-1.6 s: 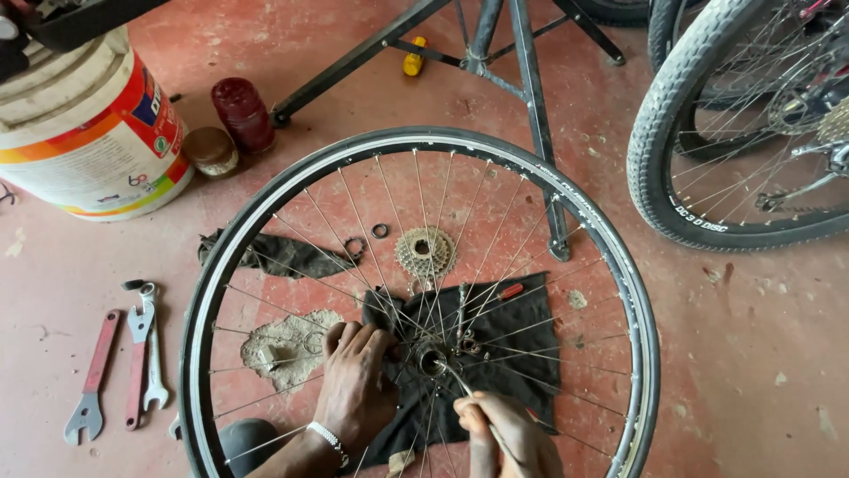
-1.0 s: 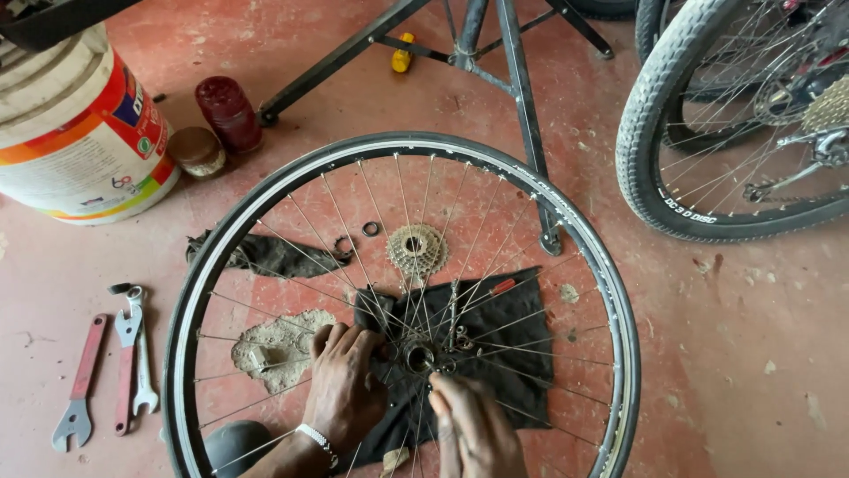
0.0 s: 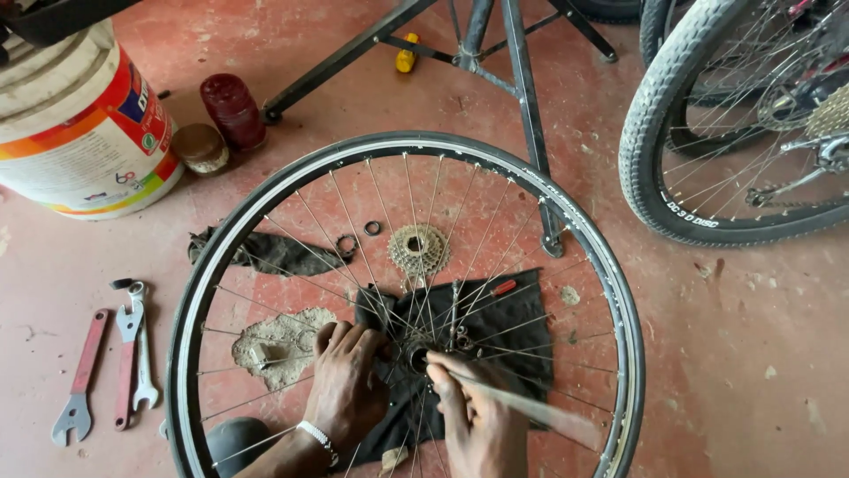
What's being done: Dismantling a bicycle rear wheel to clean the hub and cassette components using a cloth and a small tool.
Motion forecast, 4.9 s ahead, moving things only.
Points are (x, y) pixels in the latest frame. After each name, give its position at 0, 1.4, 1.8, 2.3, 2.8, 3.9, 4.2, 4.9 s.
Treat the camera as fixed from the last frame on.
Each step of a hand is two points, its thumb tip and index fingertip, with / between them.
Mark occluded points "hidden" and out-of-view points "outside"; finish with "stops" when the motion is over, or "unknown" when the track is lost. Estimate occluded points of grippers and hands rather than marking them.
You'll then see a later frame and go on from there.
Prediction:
bicycle rear wheel with black tire: (415, 356) (421, 345) (404, 368) (370, 332) (370, 332) (416, 343) (414, 344) hidden
dirty dark grey rag: (263, 251) (263, 251) (263, 251) (230, 248) (248, 255) (512, 286) (453, 308) (535, 52)
left hand: (365, 377)/(385, 357) (377, 368)/(391, 339) (397, 369)/(399, 330) (225, 247)/(215, 253) (222, 221)/(228, 225) (387, 365)/(384, 341) (395, 359)/(376, 357) outside/(183, 404)
right hand: (436, 377)/(431, 365) (469, 372)/(464, 362) (385, 309)/(389, 307) (222, 280)/(243, 278) (232, 246)/(237, 244) (496, 309)/(491, 302) (420, 358)/(430, 327) unknown

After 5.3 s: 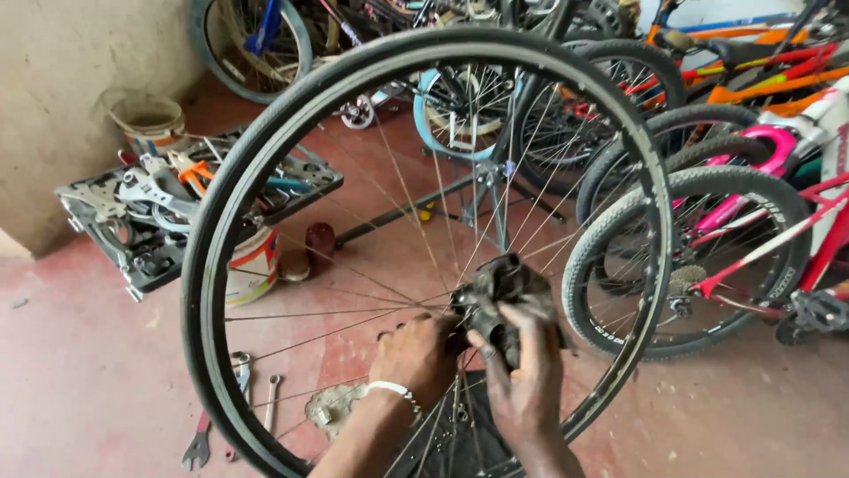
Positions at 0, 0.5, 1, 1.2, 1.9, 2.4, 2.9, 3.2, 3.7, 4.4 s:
bicycle rear wheel with black tire: (444, 285) (445, 268) (437, 265) (443, 264) (437, 279) (435, 283) (429, 287) (422, 273) (428, 277) (440, 286)
dirty dark grey rag: (507, 297) (510, 361) (517, 332) (516, 352) (498, 327) (502, 322) (481, 332) (463, 345) (495, 378) (472, 367)
left hand: (463, 338)/(456, 341) (487, 343)/(480, 311) (466, 336)/(465, 309) (469, 337)/(463, 313) (460, 327)/(467, 326) (452, 335)/(465, 331) (451, 343)/(460, 329) (431, 328)/(450, 321) (434, 327)/(449, 322) (459, 338)/(462, 325)
right hand: (476, 339)/(500, 310) (538, 302)/(523, 342) (494, 322)/(511, 290) (502, 317)/(523, 280) (495, 312)/(499, 281) (500, 317)/(495, 330) (487, 341)/(488, 317) (491, 321)/(475, 323) (524, 320)/(514, 313) (498, 317)/(502, 313)

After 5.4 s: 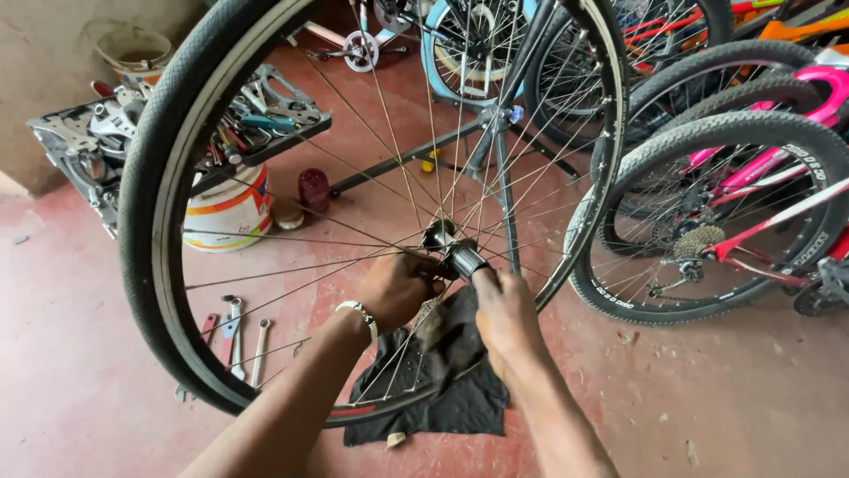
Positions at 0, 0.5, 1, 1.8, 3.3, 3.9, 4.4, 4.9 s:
bicycle rear wheel with black tire: (424, 231) (416, 230) (420, 239) (425, 250) (419, 239) (415, 251) (416, 248) (416, 258)
dirty dark grey rag: (454, 329) (448, 301) (430, 334) (446, 323) (451, 318) (454, 341) (436, 328) (458, 287)
left hand: (444, 291)/(447, 283) (446, 292)/(447, 279) (438, 294)/(450, 285) (437, 302)/(452, 289) (443, 278)/(446, 289) (442, 286)/(442, 276) (426, 286)/(441, 281) (429, 304)/(445, 291)
right hand: (482, 278)/(477, 278) (480, 266)/(484, 268) (466, 271)/(462, 280) (479, 276)/(472, 286) (474, 280)/(463, 261) (447, 270)/(466, 255) (463, 285)/(476, 255) (474, 276)/(473, 270)

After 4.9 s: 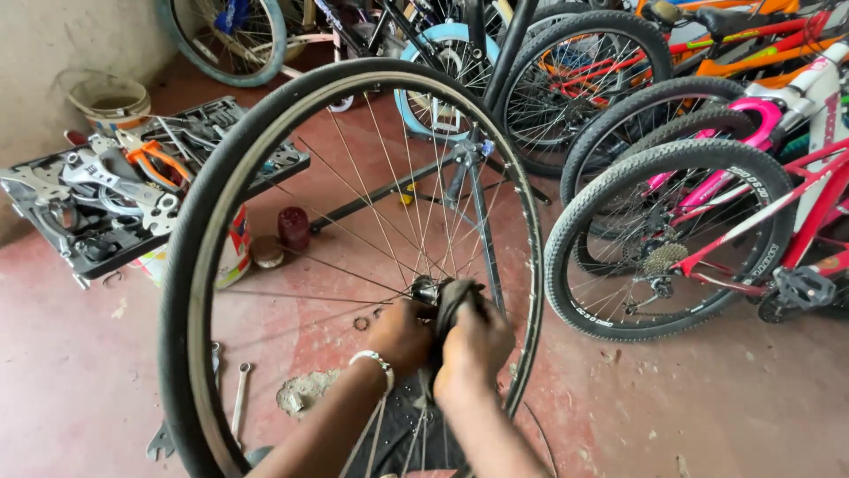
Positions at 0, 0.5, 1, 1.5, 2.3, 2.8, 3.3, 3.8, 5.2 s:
bicycle rear wheel with black tire: (409, 285) (406, 278) (411, 280) (416, 280) (429, 277) (428, 277) (421, 266) (437, 270) (423, 278)
dirty dark grey rag: (451, 312) (444, 336) (453, 311) (457, 329) (488, 335) (486, 338) (481, 318) (571, 315) (464, 311)
left hand: (423, 330)/(438, 316) (421, 313)/(428, 316) (431, 324)/(449, 313) (431, 326)/(449, 310) (447, 294)/(451, 317) (445, 287)/(448, 316) (429, 272)/(440, 306) (443, 275)/(453, 309) (439, 299)/(441, 312)
right hand: (465, 301)/(464, 295) (473, 317)/(472, 293) (463, 311)/(470, 283) (474, 287)/(471, 283) (513, 280)/(516, 273) (497, 291)/(539, 268) (490, 319)/(494, 311) (636, 278)/(618, 268) (445, 294)/(452, 274)

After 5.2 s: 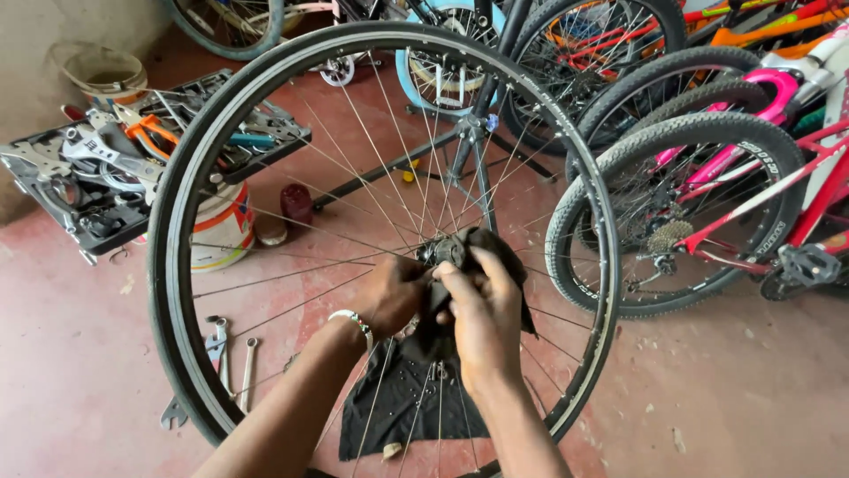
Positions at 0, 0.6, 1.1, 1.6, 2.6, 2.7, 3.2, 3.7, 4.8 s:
bicycle rear wheel with black tire: (418, 255) (413, 255) (423, 256) (425, 257) (437, 276) (441, 280) (432, 265) (430, 268) (428, 260)
dirty dark grey rag: (458, 285) (450, 293) (471, 285) (488, 277) (498, 250) (499, 253) (515, 261) (491, 273) (490, 280)
left hand: (434, 276)/(437, 289) (427, 289)/(432, 292) (449, 303)/(446, 308) (455, 288)/(448, 313) (464, 326)/(467, 330) (464, 330)/(469, 336) (444, 318)/(450, 332) (436, 325)/(435, 341) (448, 299)/(430, 333)
right hand: (439, 268)/(446, 248) (454, 278)/(467, 261) (481, 275)/(482, 268) (510, 265)/(499, 265) (466, 261)/(470, 253) (465, 264)/(471, 259) (519, 232)/(510, 226) (501, 240)/(492, 258) (473, 262)/(470, 252)

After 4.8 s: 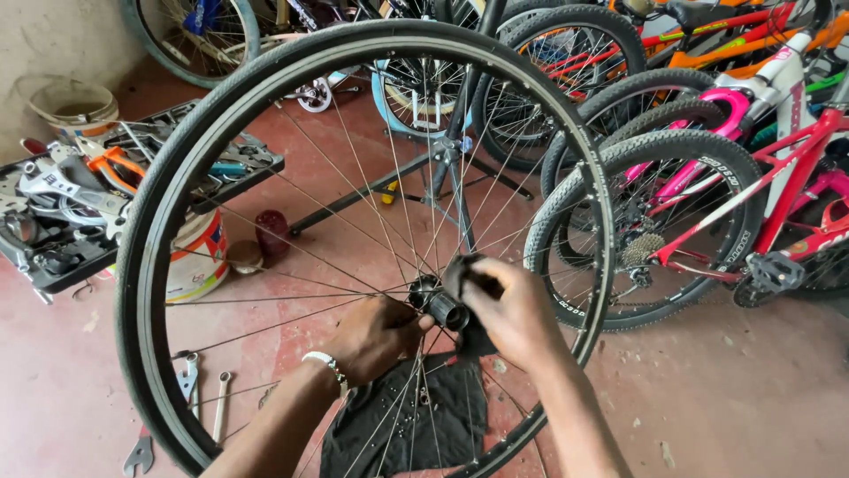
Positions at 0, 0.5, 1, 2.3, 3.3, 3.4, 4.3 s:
bicycle rear wheel with black tire: (409, 284) (409, 295) (411, 299) (398, 268) (407, 269) (416, 292) (420, 314)
dirty dark grey rag: (471, 303) (482, 341) (476, 351) (450, 319) (450, 284) (449, 315) (428, 303)
left hand: (429, 323)/(412, 358) (421, 348)/(397, 372) (427, 348)/(397, 378) (430, 325)/(437, 324) (411, 328)/(419, 326) (399, 323)/(407, 319) (390, 310)/(377, 317)
right hand: (453, 285)/(451, 275) (470, 323)/(467, 310) (467, 326)/(467, 320) (456, 267)/(461, 261) (448, 316)/(435, 267) (452, 322)/(429, 277) (422, 330)/(405, 289)

